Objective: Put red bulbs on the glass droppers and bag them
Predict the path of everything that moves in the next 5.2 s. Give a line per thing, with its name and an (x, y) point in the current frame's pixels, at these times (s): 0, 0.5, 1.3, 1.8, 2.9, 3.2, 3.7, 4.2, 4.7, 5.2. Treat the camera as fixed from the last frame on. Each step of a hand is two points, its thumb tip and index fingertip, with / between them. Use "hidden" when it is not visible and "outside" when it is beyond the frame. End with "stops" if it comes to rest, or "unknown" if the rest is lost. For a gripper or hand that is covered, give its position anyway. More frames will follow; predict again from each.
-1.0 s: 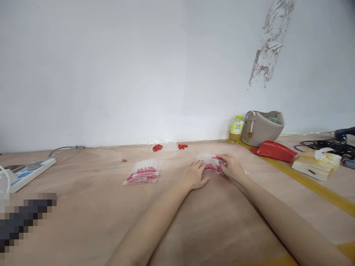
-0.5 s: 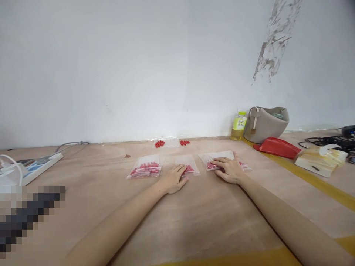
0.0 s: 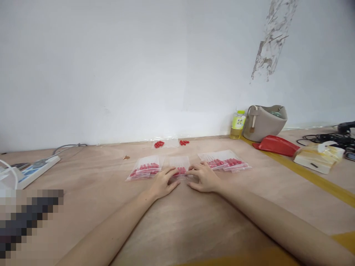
clear bag of red-bulb droppers: (180, 166) (180, 166) (180, 166) (180, 166) (181, 165) (182, 166) (187, 167) (226, 158) stops
clear bag of red-bulb droppers: (149, 163) (149, 163) (149, 163) (149, 163) (149, 163) (149, 163) (149, 164) (153, 166) (175, 166) (178, 167)
left hand: (178, 181)/(180, 172) (174, 176)/(178, 174) (176, 174)/(177, 175) (178, 174)/(180, 173) (172, 171)/(174, 171) (174, 172)/(173, 173) (173, 174)/(172, 165) (153, 169)/(158, 167) (179, 174)/(185, 170) (174, 176)/(176, 178)
right hand: (190, 182)/(186, 174) (188, 177)/(184, 173) (190, 172)/(188, 174) (191, 169)/(190, 172) (194, 168)/(192, 170) (194, 170)/(194, 171) (192, 173)/(184, 169) (226, 159)/(220, 156) (204, 175)/(201, 171) (189, 174)/(187, 175)

